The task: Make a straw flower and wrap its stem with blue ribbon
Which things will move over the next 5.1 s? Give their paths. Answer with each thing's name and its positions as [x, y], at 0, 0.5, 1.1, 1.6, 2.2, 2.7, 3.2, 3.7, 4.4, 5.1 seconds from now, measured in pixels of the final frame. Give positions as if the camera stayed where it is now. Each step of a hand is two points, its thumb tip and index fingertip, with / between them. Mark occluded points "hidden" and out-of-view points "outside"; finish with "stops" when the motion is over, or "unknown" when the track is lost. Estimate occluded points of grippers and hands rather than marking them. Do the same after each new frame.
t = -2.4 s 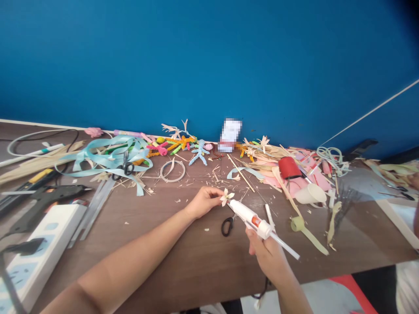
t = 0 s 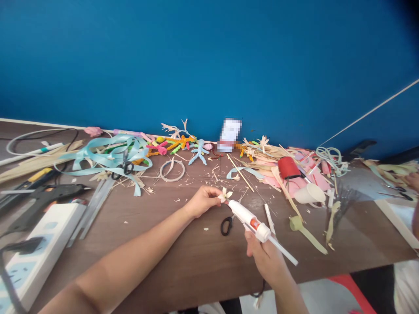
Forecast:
white hot glue gun: [250, 222] [253, 225] [252, 223] [252, 224] [253, 226] [259, 228] [262, 231] [285, 232] [255, 222] [251, 221]

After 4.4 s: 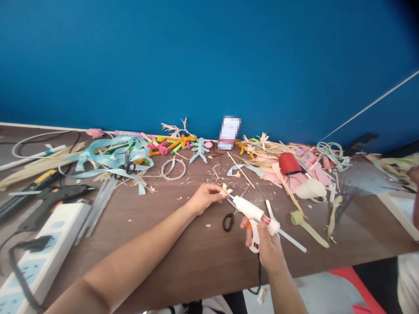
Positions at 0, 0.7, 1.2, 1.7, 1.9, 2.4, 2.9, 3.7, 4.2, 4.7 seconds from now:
white hot glue gun: [255, 217] [252, 216] [258, 220] [254, 221] [251, 220] [258, 226] [301, 231] [284, 194] [276, 205] [276, 204]
white and green marker: [270, 212] [270, 212] [270, 212] [270, 212] [270, 212] [270, 212] [270, 212] [282, 189] [287, 196] [287, 196]
right hand: [258, 220]/[244, 227] [251, 221]/[245, 224] [255, 226]/[247, 225] [249, 227]/[246, 232] [247, 227]/[247, 232] [254, 232]/[252, 235] [284, 233]/[291, 234] [287, 206]/[288, 198] [276, 215]/[280, 208] [277, 215]/[281, 203]

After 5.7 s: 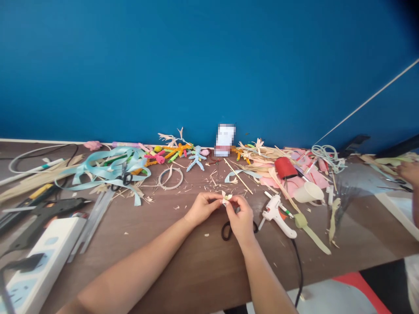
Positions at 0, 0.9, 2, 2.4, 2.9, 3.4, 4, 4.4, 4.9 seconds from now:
small cream straw flower: [226, 198] [224, 199] [223, 202] [222, 200] [221, 200] [222, 201] [218, 204] [221, 199] [222, 198]
left hand: [224, 201]/[228, 198] [224, 201]/[228, 202] [221, 203]/[224, 207] [221, 201]/[224, 204] [223, 202]/[224, 203] [225, 206]/[228, 209] [225, 206]/[227, 201] stops

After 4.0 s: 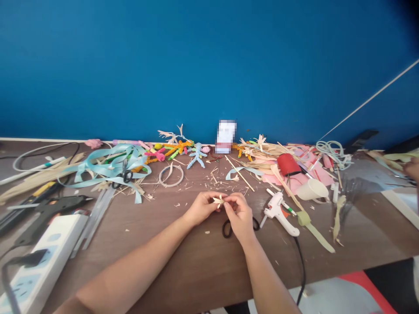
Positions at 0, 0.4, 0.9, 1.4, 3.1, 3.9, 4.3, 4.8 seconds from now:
small cream straw flower: [219, 201] [221, 196] [222, 195] [223, 194] [219, 189] stops
white hot glue gun: [276, 209] [276, 209] [276, 209] [276, 209] [269, 222] [249, 218] [244, 217] [243, 217]
white and green marker: [282, 203] [282, 203] [282, 203] [282, 203] [242, 209] [240, 202] stops
left hand: [226, 204]/[228, 199] [225, 202]/[226, 201] [224, 202]/[225, 201] [224, 201]/[224, 201] [223, 195]/[221, 197] stops
right hand: [227, 203]/[224, 202] [227, 200]/[226, 200] [226, 200]/[225, 200] [225, 201]/[226, 201] [255, 229]/[251, 232] [241, 224]/[239, 224] [237, 223]/[235, 225] [237, 224]/[235, 225]

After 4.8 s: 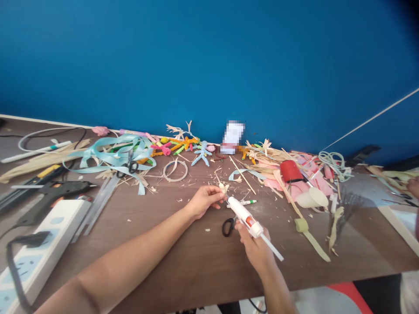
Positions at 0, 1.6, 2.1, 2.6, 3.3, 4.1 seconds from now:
white hot glue gun: [246, 218] [247, 217] [248, 218] [258, 215] [271, 211] [281, 199]
white and green marker: [244, 203] [244, 203] [244, 203] [244, 203] [244, 203] [271, 199]

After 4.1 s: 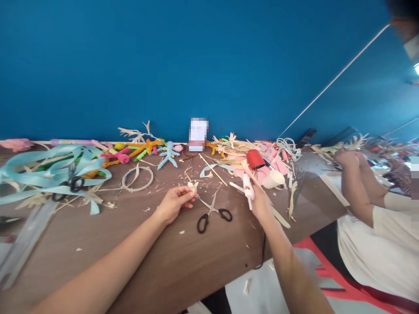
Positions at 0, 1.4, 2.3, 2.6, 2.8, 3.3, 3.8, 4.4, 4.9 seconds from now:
small cream straw flower: [193, 187] [199, 197] stops
white hot glue gun: [248, 186] [241, 199] stops
left hand: [196, 194]/[195, 194] [197, 200]/[198, 199] [198, 202]/[198, 203] [198, 201]/[198, 203] [197, 201]/[198, 202] [195, 200]/[196, 201] stops
right hand: [251, 195]/[249, 190] [201, 204]/[200, 200] [200, 207]/[200, 205] [199, 207]/[199, 205] [199, 208]/[199, 203] [198, 208]/[202, 204] [196, 204]/[195, 207] [198, 202]/[199, 209] [197, 204]/[195, 208]

